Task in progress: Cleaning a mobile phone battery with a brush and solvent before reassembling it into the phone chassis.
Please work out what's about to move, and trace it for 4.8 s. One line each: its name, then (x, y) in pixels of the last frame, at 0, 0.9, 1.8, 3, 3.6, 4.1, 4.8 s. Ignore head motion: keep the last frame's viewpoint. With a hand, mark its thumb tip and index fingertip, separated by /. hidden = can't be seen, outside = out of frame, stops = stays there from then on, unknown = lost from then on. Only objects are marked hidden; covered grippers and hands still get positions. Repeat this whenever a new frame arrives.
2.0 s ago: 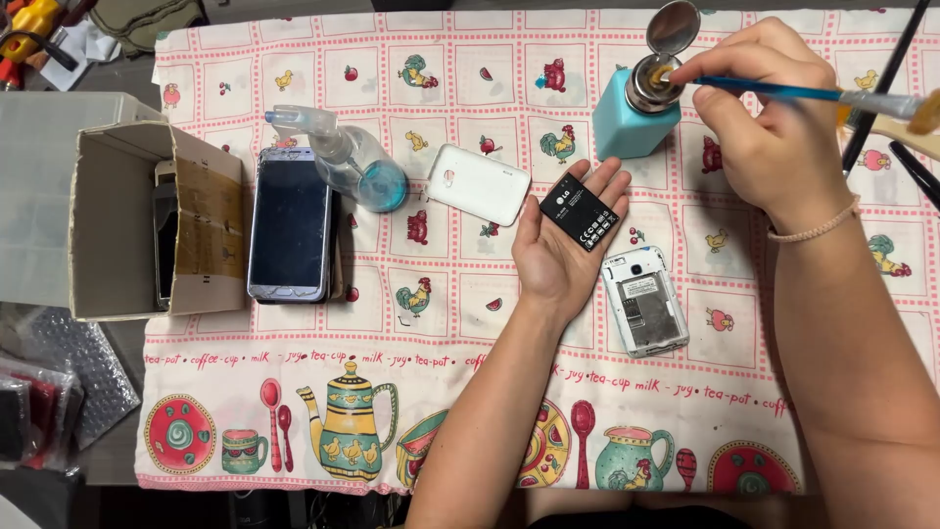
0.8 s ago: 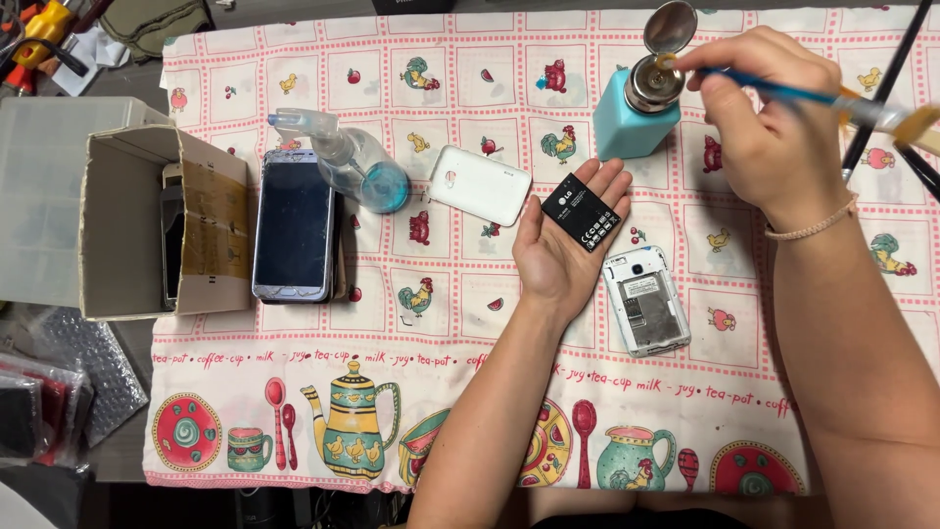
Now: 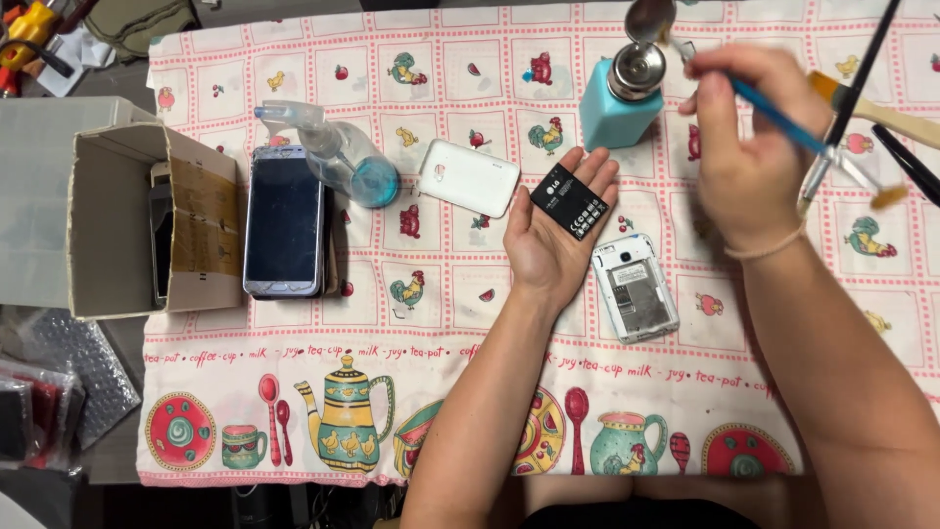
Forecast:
black LG phone battery: (568, 203) (574, 205) (578, 208) (587, 212) (600, 215) (599, 218) (611, 221)
small blue-handled brush: (778, 119) (670, 291) (679, 291) (679, 296) (664, 304) (676, 288) (661, 301)
left hand: (525, 183)/(578, 152) (528, 190)/(587, 153) (532, 195)/(589, 159) (524, 200)/(599, 158) (512, 210)/(615, 164) (509, 212)/(613, 163) (521, 214)/(623, 163)
right hand: (714, 67)/(697, 62) (650, 276)/(653, 273) (662, 276)/(657, 275) (664, 281)/(656, 278) (644, 292)/(644, 292) (657, 277)/(658, 274) (642, 283)/(647, 292)

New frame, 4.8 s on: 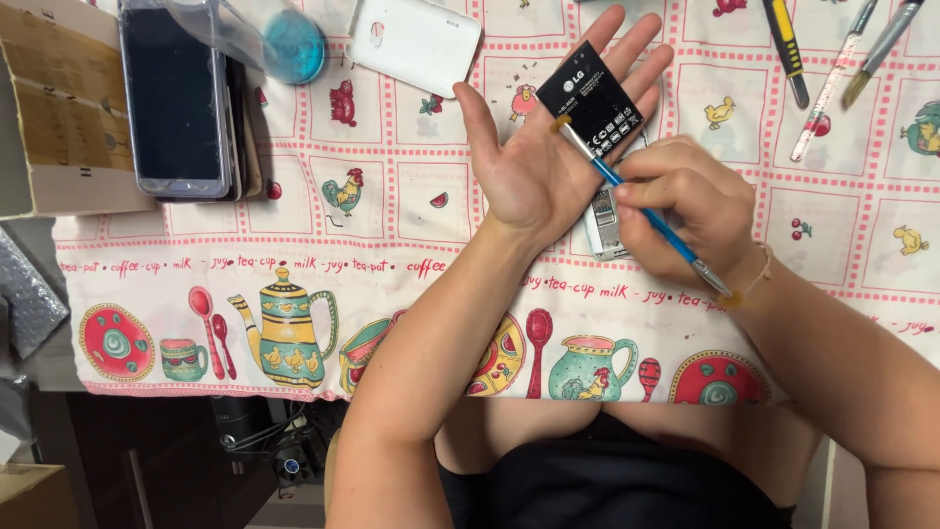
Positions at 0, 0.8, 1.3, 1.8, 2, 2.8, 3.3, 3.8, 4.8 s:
small blue-handled brush: (646, 212) (677, 174) (653, 202) (654, 188) (674, 161) (633, 203) (828, 20) outside outside
long black-handled brush: (908, 9) (908, 9) (908, 9) (908, 9) (908, 9) (908, 9) (908, 9) outside (791, 322)
left hand: (457, 88)/(615, 17) (459, 89)/(616, 15) (466, 88)/(620, 17) (462, 86)/(626, 16) (463, 88)/(628, 19) (468, 88)/(637, 21) (440, 90)/(609, 12) (458, 82)/(602, 3) (509, 73)/(612, 13)
right hand: (624, 189)/(628, 199) (654, 156)/(658, 159) (625, 181)/(629, 192) (634, 165)/(638, 179) (656, 142)/(663, 143) (610, 185)/(614, 190) (839, 47)/outside outside (645, 179)/(651, 172)

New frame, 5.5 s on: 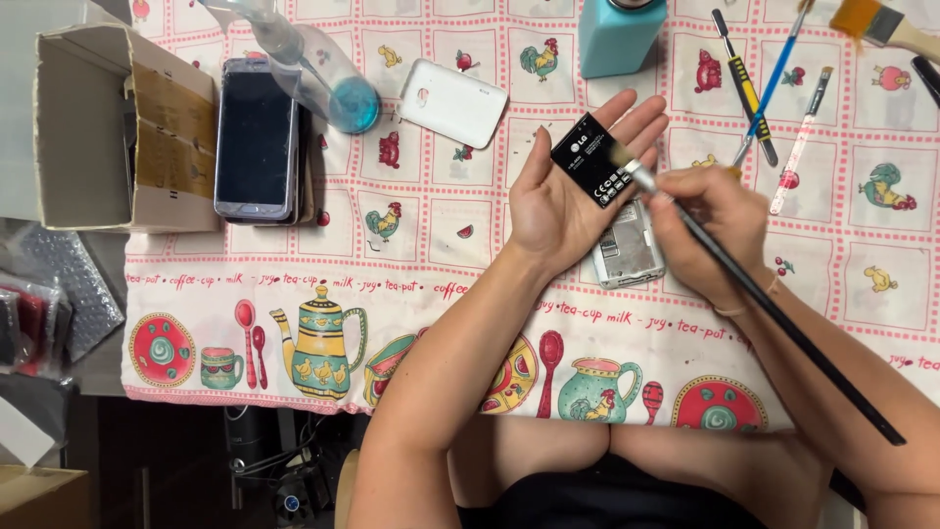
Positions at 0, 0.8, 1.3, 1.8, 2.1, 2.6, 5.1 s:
black LG phone battery: (596, 160) (617, 170) (624, 165) (625, 164) (624, 163) (619, 166) (605, 147)
long black-handled brush: (755, 294) (749, 287) (745, 312) (728, 302) (719, 301) (724, 285) hidden
left hand: (547, 126)/(632, 97) (576, 134)/(654, 105) (587, 135)/(649, 98) (579, 133)/(647, 101) (578, 132)/(646, 102) (542, 128)/(649, 98) (515, 103)/(635, 80)
right hand: (655, 195)/(662, 187) (664, 190)/(672, 178) (630, 227)/(641, 204) (640, 229)/(632, 202) (643, 225)/(633, 199) (650, 214)/(643, 186) unknown

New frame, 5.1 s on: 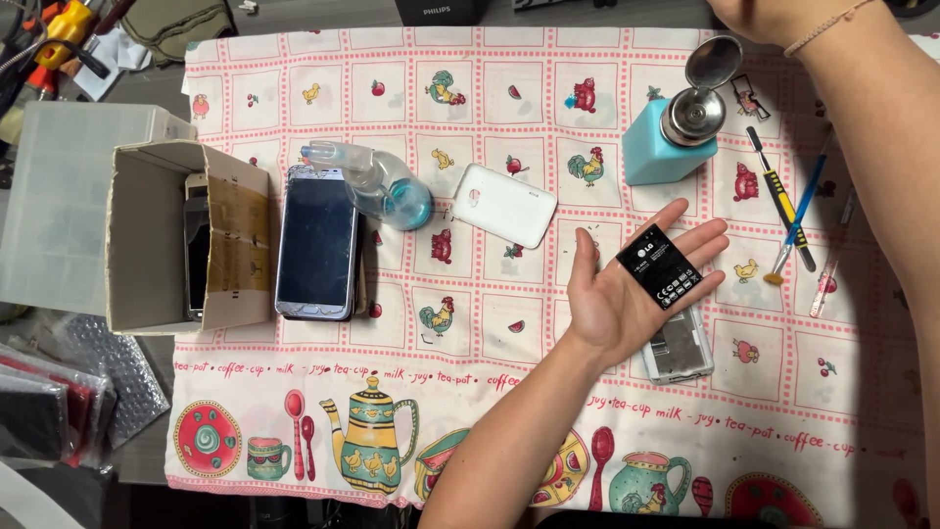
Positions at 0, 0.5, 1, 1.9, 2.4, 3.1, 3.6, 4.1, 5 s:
black LG phone battery: (658, 266) (663, 267) (658, 268) (665, 273) (674, 287) (679, 289) (668, 280) (667, 281) (660, 278)
long black-handled brush: hidden hidden hidden (851, 369) (871, 350) (851, 348) (794, 381) (776, 396) (778, 385)
left hand: (572, 224)/(683, 202) (575, 226)/(687, 203) (576, 229)/(681, 203) (593, 235)/(703, 224) (601, 243)/(719, 231) (604, 246)/(718, 233) (632, 248)/(685, 209) (602, 242)/(692, 213) (581, 247)/(681, 208)

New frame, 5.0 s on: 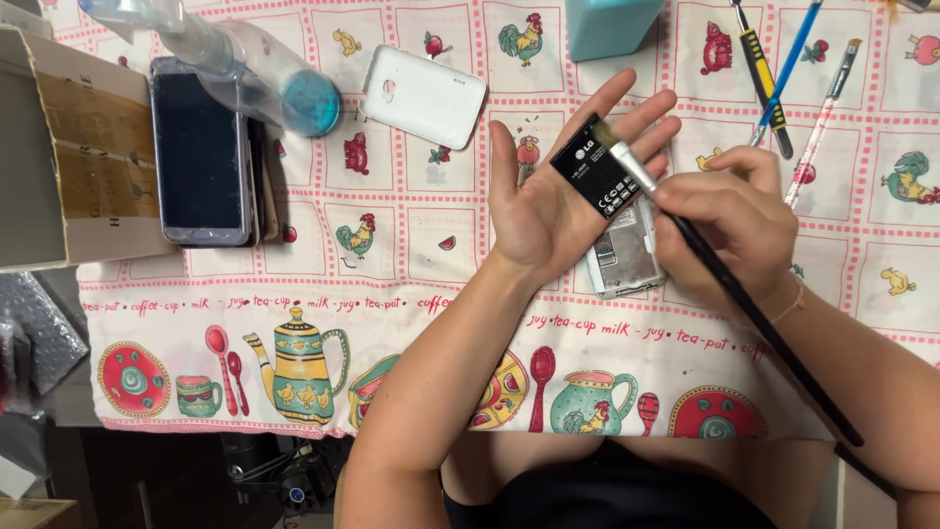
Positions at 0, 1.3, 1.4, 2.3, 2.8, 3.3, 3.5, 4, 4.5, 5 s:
black LG phone battery: (596, 166) (572, 153) (573, 152) (577, 153) (583, 157) (593, 160) stops
long black-handled brush: (728, 285) (767, 309) (756, 335) (768, 302) (762, 317) (748, 315) (729, 324) (713, 306) (703, 300) (720, 278)
left hand: (491, 126)/(629, 79) (451, 130)/(591, 62) (451, 130)/(592, 62) (465, 129)/(602, 73) (473, 126)/(615, 80) (484, 124)/(630, 85) (486, 124)/(638, 91) (492, 124)/(644, 92) (495, 125)/(650, 99) (494, 124)/(633, 80)
right hand: (654, 217)/(654, 216) (674, 236)/(673, 229) (662, 252)/(660, 245) (673, 240)/(666, 235) (663, 236)/(661, 235) (658, 235)/(657, 232) (650, 241)/(648, 240) (643, 236)/(641, 232) (631, 223)/(634, 228) (642, 211)/(643, 208)

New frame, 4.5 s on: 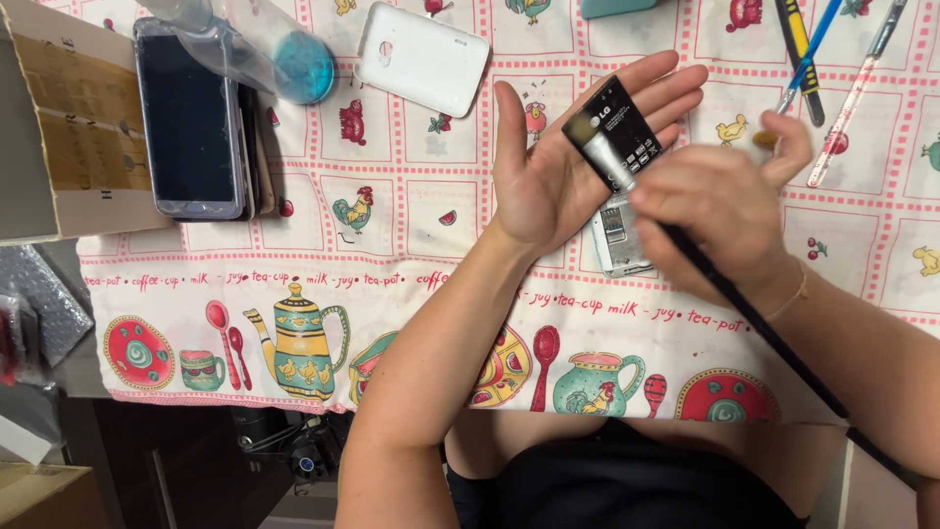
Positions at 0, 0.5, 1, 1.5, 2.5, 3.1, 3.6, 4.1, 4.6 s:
black LG phone battery: (613, 132) (607, 131) (606, 133) (612, 130) (609, 134) (606, 135) (598, 148) (590, 181) (586, 186)
long black-handled brush: (717, 279) (736, 256) (729, 257) (737, 252) (711, 282) (729, 267) (794, 275) stops
left hand: (497, 90)/(667, 61) (496, 89)/(649, 39) (511, 80)/(651, 44) (511, 81)/(653, 45) (500, 89)/(656, 48) (497, 87)/(651, 52) (492, 82)/(643, 55) (575, 83)/(672, 119) (536, 74)/(678, 137)
right hand: (643, 197)/(645, 203) (655, 185)/(656, 181) (653, 186)/(655, 184) (667, 183)/(663, 158) (633, 209)/(634, 194) (643, 198)/(634, 186) (681, 199)/(662, 180) (680, 248)/(651, 251) (695, 228)/(666, 231)

